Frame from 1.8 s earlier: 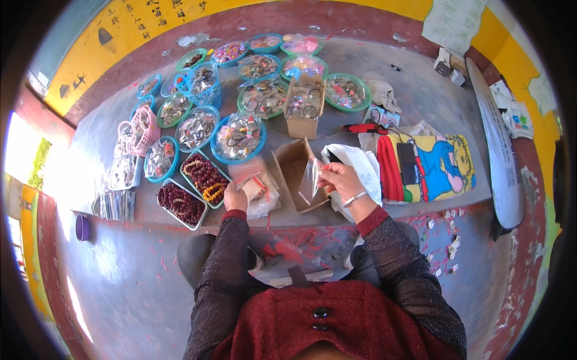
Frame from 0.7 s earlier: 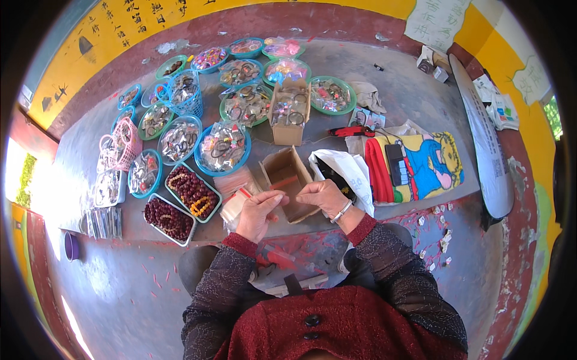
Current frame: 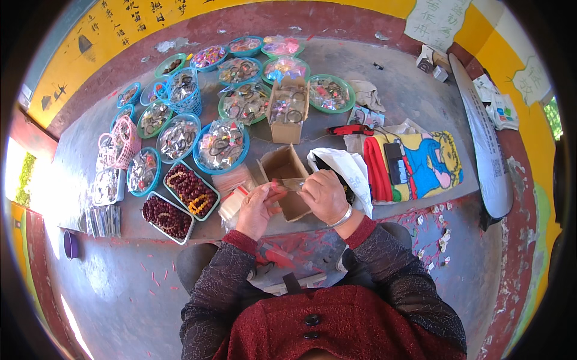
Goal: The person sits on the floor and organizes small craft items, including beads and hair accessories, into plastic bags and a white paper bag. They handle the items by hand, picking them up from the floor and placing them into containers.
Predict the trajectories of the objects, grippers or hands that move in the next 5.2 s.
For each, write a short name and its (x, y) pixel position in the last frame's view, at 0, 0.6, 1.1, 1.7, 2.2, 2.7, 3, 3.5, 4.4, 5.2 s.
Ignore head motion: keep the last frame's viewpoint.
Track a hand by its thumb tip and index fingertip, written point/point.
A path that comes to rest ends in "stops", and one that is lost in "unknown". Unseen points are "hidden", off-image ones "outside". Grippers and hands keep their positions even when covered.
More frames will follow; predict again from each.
small clear zip bag with red strip: (288, 189) (282, 206) (287, 204) (286, 204) (283, 205) (290, 209) (291, 207) (283, 206) (276, 199) (279, 200)
left hand: (266, 188)/(275, 184) (275, 198)/(283, 197) (284, 204)/(285, 206) (273, 199)/(279, 196) (283, 205)/(287, 198) (285, 204)/(288, 201) (288, 203)/(290, 199) (280, 201)/(284, 198) (271, 196)/(272, 196) (271, 198)/(274, 198)
right hand: (304, 194)/(309, 192) (292, 210)/(296, 206) (296, 198)/(294, 196) (293, 197)/(290, 195) (290, 215)/(288, 207) (296, 218)/(296, 212) (295, 216)/(296, 213) (293, 218)/(289, 213) (350, 171)/(349, 164) (349, 177)/(346, 170)

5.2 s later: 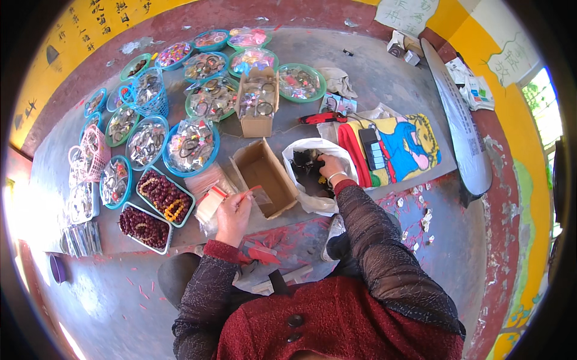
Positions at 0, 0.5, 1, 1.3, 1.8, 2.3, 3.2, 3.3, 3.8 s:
small clear zip bag with red strip: (256, 198) (257, 198) (266, 204) (265, 204) (268, 205) stops
black hair accessory: hidden hidden (268, 189) (270, 193) (270, 195) (266, 197) (273, 201) stops
left hand: (248, 197)/(250, 197) (249, 197)/(251, 197) (260, 201)/(262, 199) (259, 199)/(262, 198) (262, 202)/(263, 200) (262, 203)/(265, 203) (264, 205)/(268, 196) (264, 205)/(268, 197) (263, 198)/(271, 193)
right hand: (324, 167)/(321, 159) (321, 165)/(321, 158) (285, 193)/(276, 183) (284, 194)/(278, 185) (282, 194)/(277, 187) (283, 196)/(277, 189) (289, 200)/(281, 198) (289, 200)/(281, 197) (280, 201)/(274, 192)

